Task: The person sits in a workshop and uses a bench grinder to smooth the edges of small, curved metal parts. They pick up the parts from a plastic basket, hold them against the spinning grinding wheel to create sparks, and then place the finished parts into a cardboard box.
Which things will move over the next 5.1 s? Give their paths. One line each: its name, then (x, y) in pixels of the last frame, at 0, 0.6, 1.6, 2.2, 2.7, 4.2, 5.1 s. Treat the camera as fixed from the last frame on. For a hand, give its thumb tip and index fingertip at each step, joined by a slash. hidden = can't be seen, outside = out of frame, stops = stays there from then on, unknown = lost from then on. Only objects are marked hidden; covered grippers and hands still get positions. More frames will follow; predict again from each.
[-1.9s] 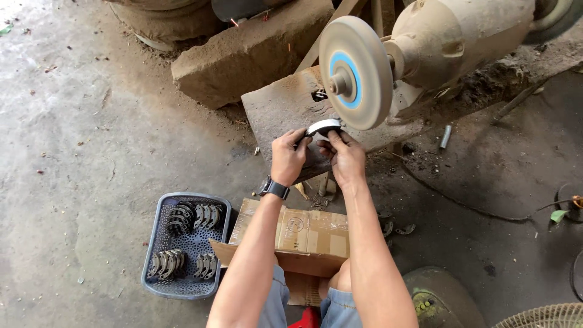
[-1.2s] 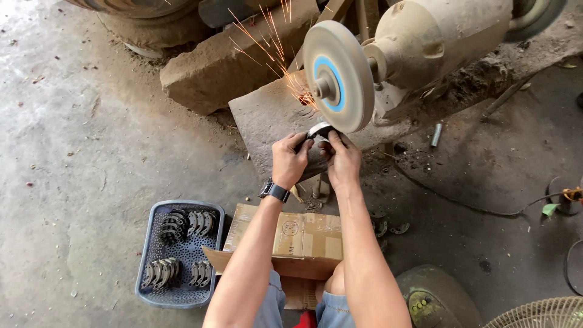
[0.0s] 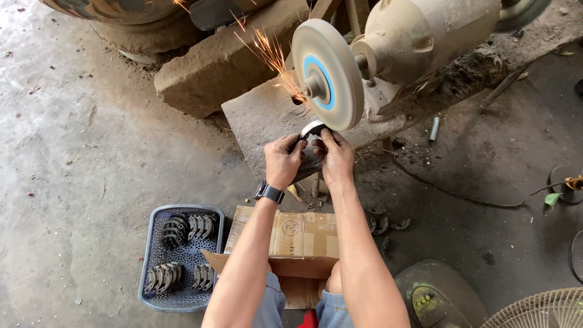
curved metal brake shoe: (312, 128) (307, 127) (336, 132) (316, 136) (321, 133) (196, 229) (164, 221)
left hand: (303, 142)/(301, 136) (296, 141)/(295, 132) (322, 132)/(322, 130) (311, 149)/(312, 147) (303, 142)/(308, 129) (233, 227)/(232, 215) (213, 221)/(209, 208)
right hand: (323, 131)/(320, 128) (320, 132)/(316, 129) (347, 137)/(341, 137) (331, 132)/(327, 132) (336, 138)/(330, 135) (240, 182)/(235, 185) (228, 190)/(227, 188)

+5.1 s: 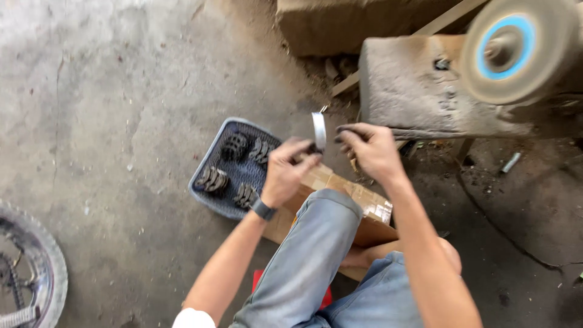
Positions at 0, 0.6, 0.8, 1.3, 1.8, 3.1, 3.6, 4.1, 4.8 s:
curved metal brake shoe: (319, 133) (254, 147) (256, 147) hidden hidden hidden (260, 155) stops
curved metal brake shoe: hidden hidden hidden hidden hidden (483, 160) (426, 117) stops
left hand: (317, 158)/(317, 145) (261, 157)/(257, 154) (266, 155)/(260, 154) (266, 128)/(262, 126) (501, 206)/(506, 191) (464, 178)/(460, 167) (416, 118)/(416, 110) (419, 113)/(417, 110) (421, 115)/(420, 112)
right hand: (342, 135)/(337, 133) (318, 140)/(317, 132) (310, 140)/(311, 131) (341, 140)/(340, 134) (498, 196)/(493, 198) (494, 166)/(490, 157) (432, 125)/(429, 121) stops

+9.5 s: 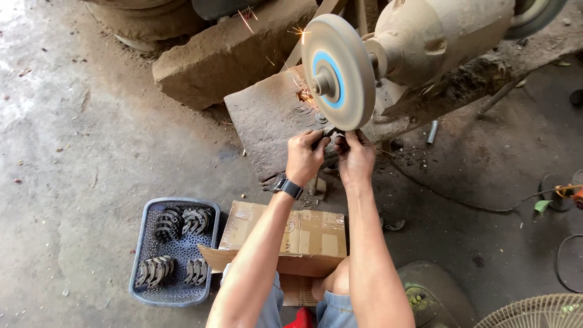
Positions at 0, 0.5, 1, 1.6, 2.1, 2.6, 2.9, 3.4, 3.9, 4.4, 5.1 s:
curved metal brake shoe: (333, 132) (337, 132) (319, 130) (325, 129) (324, 130) (324, 131) (326, 131) (325, 129) (322, 127) (326, 132) (322, 132)
left hand: (326, 139)/(324, 133) (331, 138)/(329, 130) (306, 139)/(304, 129) (318, 145)/(317, 139) (318, 142)/(315, 134) (311, 142)/(309, 135) (319, 145)/(316, 138) (317, 141)/(316, 132) (310, 139)/(309, 133) (319, 145)/(315, 141) (313, 143)/(312, 134)
right hand: (349, 128)/(345, 123) (354, 130)/(350, 126) (331, 132)/(325, 128) (336, 130)/(333, 127) (339, 128)/(335, 126) (335, 132)/(329, 128) (340, 132)/(336, 128) (340, 131)/(335, 128) (334, 132)/(329, 127) (341, 133)/(337, 128) (337, 134)/(334, 130)

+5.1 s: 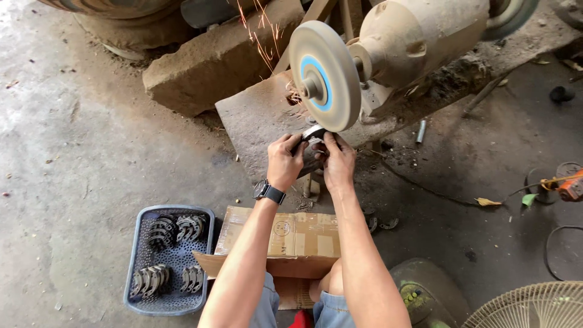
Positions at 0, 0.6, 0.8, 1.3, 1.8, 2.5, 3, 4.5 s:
curved metal brake shoe: (312, 132) (311, 130) (311, 131) (313, 132) (313, 135) (311, 128) (311, 129) (325, 130)
left hand: (304, 143)/(303, 134) (303, 144)/(300, 136) (302, 142)/(300, 135) (305, 143)/(303, 135) (303, 148)/(300, 141) (302, 144)/(299, 135) (298, 143)/(296, 135) (316, 139)/(313, 133)
right hand: (328, 133)/(324, 129) (324, 131)/(319, 128) (324, 131)/(319, 128) (328, 131)/(323, 127) (324, 136)/(321, 133) (321, 130)/(319, 127) (321, 133)/(317, 129) (341, 131)/(338, 127)

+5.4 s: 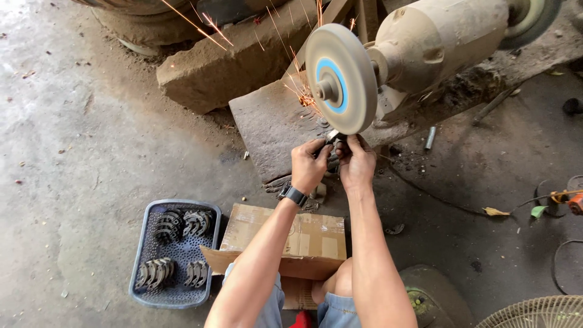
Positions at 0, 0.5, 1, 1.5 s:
left hand: (330, 146)/(328, 139) (334, 144)/(332, 136) (316, 143)/(315, 134) (329, 144)/(327, 138)
right hand: (352, 133)/(349, 129) (356, 128)/(353, 125) (341, 136)/(337, 131) (351, 133)/(348, 128)

